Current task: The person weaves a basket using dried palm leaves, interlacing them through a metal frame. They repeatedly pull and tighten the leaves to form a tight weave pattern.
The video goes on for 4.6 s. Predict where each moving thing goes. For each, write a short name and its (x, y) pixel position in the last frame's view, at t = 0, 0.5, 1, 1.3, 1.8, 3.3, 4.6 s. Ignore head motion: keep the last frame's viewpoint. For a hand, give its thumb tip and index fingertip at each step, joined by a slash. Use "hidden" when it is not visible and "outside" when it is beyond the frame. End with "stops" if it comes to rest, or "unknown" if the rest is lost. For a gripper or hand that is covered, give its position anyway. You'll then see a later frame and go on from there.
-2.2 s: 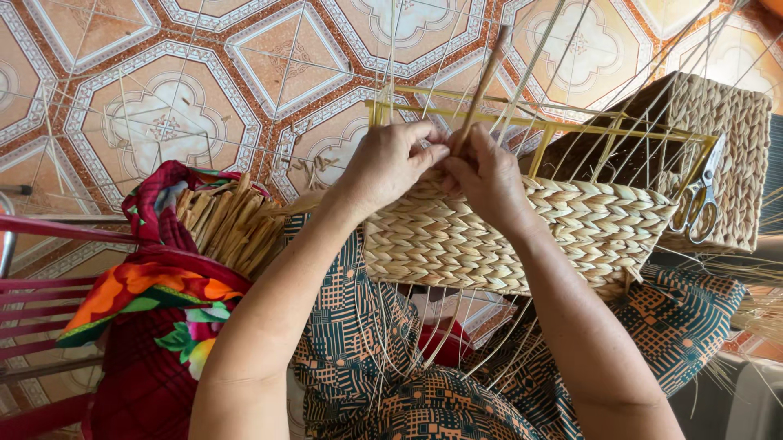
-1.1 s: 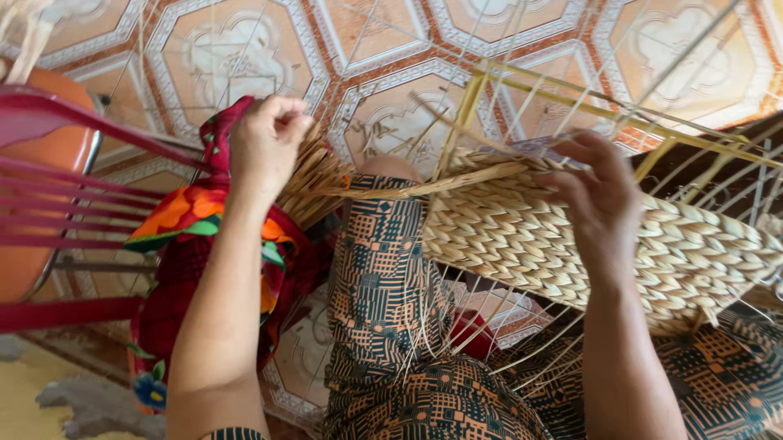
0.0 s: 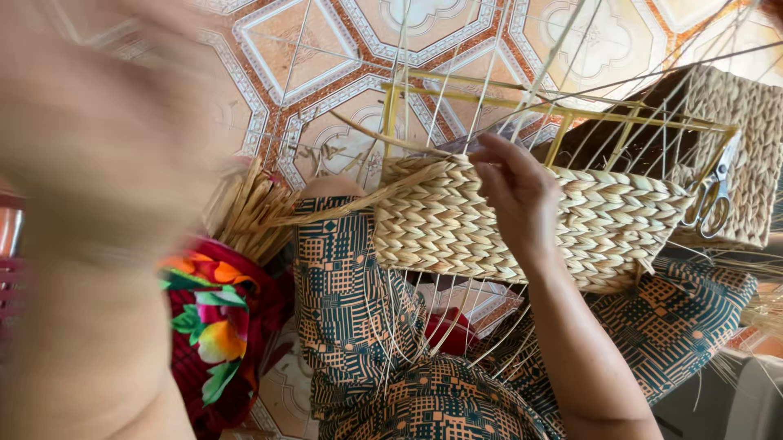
dried palm leaf strand: (355, 204) (321, 223) (286, 242) (286, 241) (254, 86) (248, 199) (391, 180)
dried palm leaf strand: hidden (259, 161) (242, 218) (235, 243) (355, 192) (157, 211) (196, 253)
left hand: (359, 96)/(348, 64) (437, 167)/(431, 160) (446, 162)/(431, 158) (429, 184)/(432, 151) (393, 147)/(380, 136) (390, 158)/(391, 141) (390, 159)/(378, 144)
right hand: (483, 168)/(485, 143) (471, 180)/(477, 177) (459, 164)/(463, 167) (454, 123)/(460, 125) (428, 160)/(428, 149) (416, 167)/(415, 148) (418, 137)/(419, 132)

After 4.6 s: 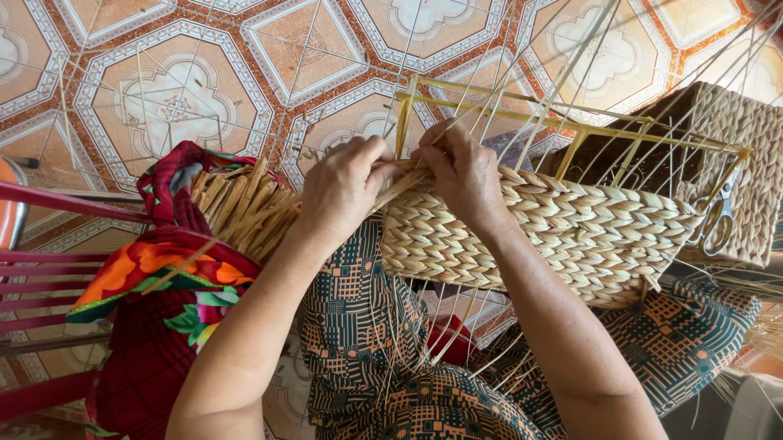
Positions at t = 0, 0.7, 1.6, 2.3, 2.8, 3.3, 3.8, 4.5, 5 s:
dried palm leaf strand: (398, 187) hidden (414, 47) (499, 26) (385, 98) (358, 135) (254, 94) (299, 53) (307, 106)
dried palm leaf strand: (202, 253) (139, 304) (272, 285) (276, 289) (273, 290) (273, 290) (273, 290) (166, 190) (284, 136)
left hand: (397, 165)/(385, 150) (388, 172)/(369, 160) (394, 145)/(388, 137) (399, 121)/(413, 119) (367, 114)/(376, 116) (300, 90)/(319, 88) (405, 242)/(396, 213) (388, 152)/(393, 146) (392, 133)/(394, 136)
right hand: (426, 145)/(428, 139) (409, 155)/(411, 144) (428, 139)/(440, 123) (390, 161)/(410, 151) (437, 147)/(429, 137) (393, 130)/(392, 123) (385, 129)/(391, 130) (379, 120)/(381, 116) (378, 130)/(375, 120)

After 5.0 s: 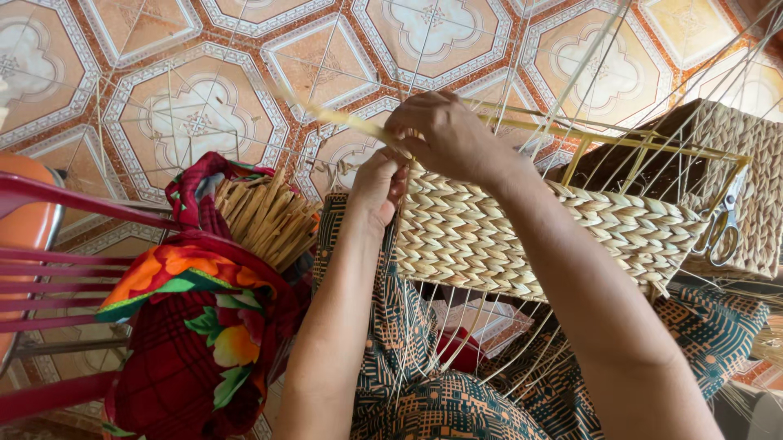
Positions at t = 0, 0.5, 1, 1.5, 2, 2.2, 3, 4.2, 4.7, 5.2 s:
dried palm leaf strand: (330, 116) (253, 101) (253, 85) (369, 186) (500, 214) (504, 271) (533, 292) (439, 174) (500, 224) (533, 200)
dried palm leaf strand: (310, 143) (417, 97) (370, 73) (401, 97) (484, 141) (504, 148) (598, 180) (604, 70) (490, 178) (476, 175)
left hand: (406, 146)/(408, 149) (411, 167)/(425, 153) (400, 156)/(419, 156) (411, 160)/(409, 156) (413, 166)/(424, 158) (414, 157)/(425, 157) (424, 151)/(430, 151) (439, 155)/(438, 156) (445, 150)/(449, 156) (443, 174)/(453, 154)
right hand: (395, 139)/(393, 131) (442, 153)/(454, 117) (424, 151)/(435, 124) (443, 184)/(442, 176) (496, 234)/(483, 238) (521, 282)/(507, 292) (463, 171)/(473, 149) (459, 172)/(460, 168) (509, 192)/(520, 187) (504, 203)/(497, 196)

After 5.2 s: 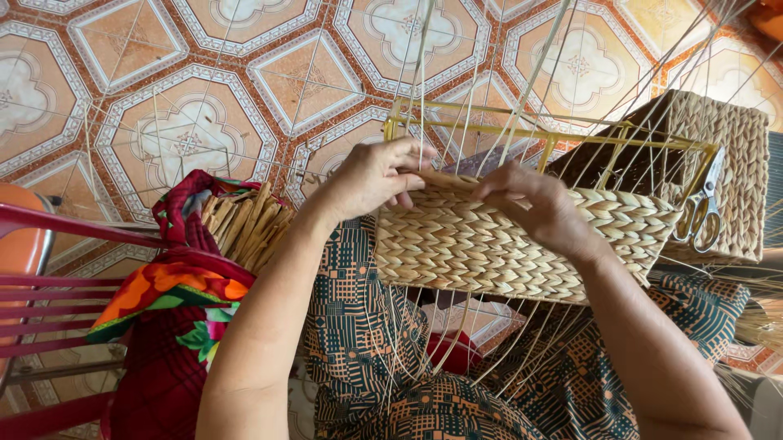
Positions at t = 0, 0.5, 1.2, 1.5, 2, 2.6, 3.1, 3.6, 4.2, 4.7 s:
dried palm leaf strand: (508, 199) (506, 85) (467, 183) (472, 181) (470, 187) (463, 202) (499, 233) (491, 192) (523, 117) (539, 151)
dried palm leaf strand: (453, 178) (436, 185) (482, 248) (481, 257) (470, 193) (545, 87) (480, 185) (484, 182) (587, 238) (493, 209)
left hand: (420, 179)/(429, 159) (421, 158)/(423, 159) (417, 139)/(418, 139) (448, 184)/(451, 165) (452, 189)/(454, 181) (441, 168)/(443, 162) (455, 160)/(460, 165) (447, 176)/(447, 148) (459, 167)/(460, 170) (471, 175)/(474, 170)
right hand: (480, 204)/(472, 198) (451, 162)/(448, 161) (490, 197)/(508, 193) (486, 212)/(495, 208) (491, 195)/(497, 190) (474, 171)/(473, 169) (494, 193)/(515, 191) (504, 217)/(495, 213) (481, 175)/(480, 172) (505, 187)/(512, 154)

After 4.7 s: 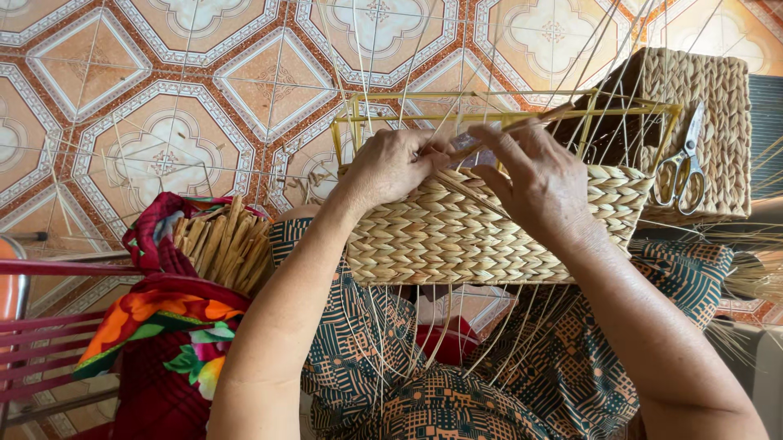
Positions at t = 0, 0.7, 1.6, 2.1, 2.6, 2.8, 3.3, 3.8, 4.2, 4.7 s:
dried palm leaf strand: (508, 128) (483, 160) (472, 174) (471, 180) (477, 202) (488, 212) (477, 203) (494, 173) (482, 126) (502, 169)
dried palm leaf strand: (471, 193) (440, 178) (488, 140) (560, 87) (560, 160) (501, 168) (541, 171) (492, 181) (478, 179) (505, 191)
left hand: (443, 162)/(445, 156) (439, 156)/(441, 153) (452, 158)/(447, 159) (449, 151)/(449, 146) (456, 157)/(458, 159) (457, 163)/(462, 165) (441, 155)/(437, 144) (459, 180)/(462, 164) (454, 162)/(459, 155) (474, 163)/(483, 160)
right hand: (476, 171)/(478, 136) (458, 170)/(453, 147) (495, 172)/(495, 163) (484, 163)/(479, 156) (483, 164)/(486, 143) (509, 185)/(524, 168) (517, 223)/(492, 208) (533, 172)/(526, 169) (484, 153)/(478, 151) (513, 178)/(528, 169)

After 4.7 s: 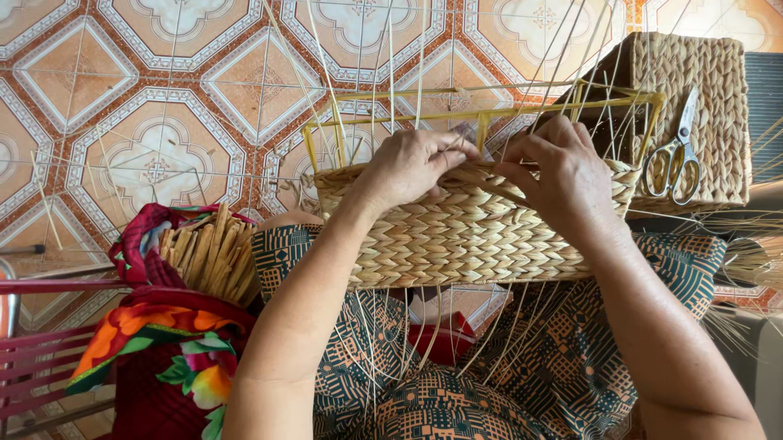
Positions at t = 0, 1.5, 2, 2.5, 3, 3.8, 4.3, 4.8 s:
dried palm leaf strand: (487, 165) (510, 172) (510, 172) (510, 172) (503, 176) (494, 175) (488, 175) (458, 104)
dried palm leaf strand: (492, 187) (549, 212) (549, 212) (549, 212) (545, 212) hidden hidden hidden
wide dried palm leaf strand: hidden hidden (375, 201) (589, 278) (587, 255) (584, 213) (595, 213) (552, 204)
left hand: (461, 159)/(469, 155) (211, 236)/(202, 238) (365, 221)/(359, 189) (544, 260)/(543, 240) (456, 172)/(453, 161) (455, 193)/(451, 183) (457, 167)/(455, 158) (462, 164)/(455, 159)
right hand: (500, 172)/(516, 163) (656, 196)/(670, 182) (505, 250)/(509, 195) (701, 239)/(692, 232) (728, 230)/(747, 222) (453, 175)/(474, 164) (490, 204)/(497, 196) (489, 159)/(482, 150)

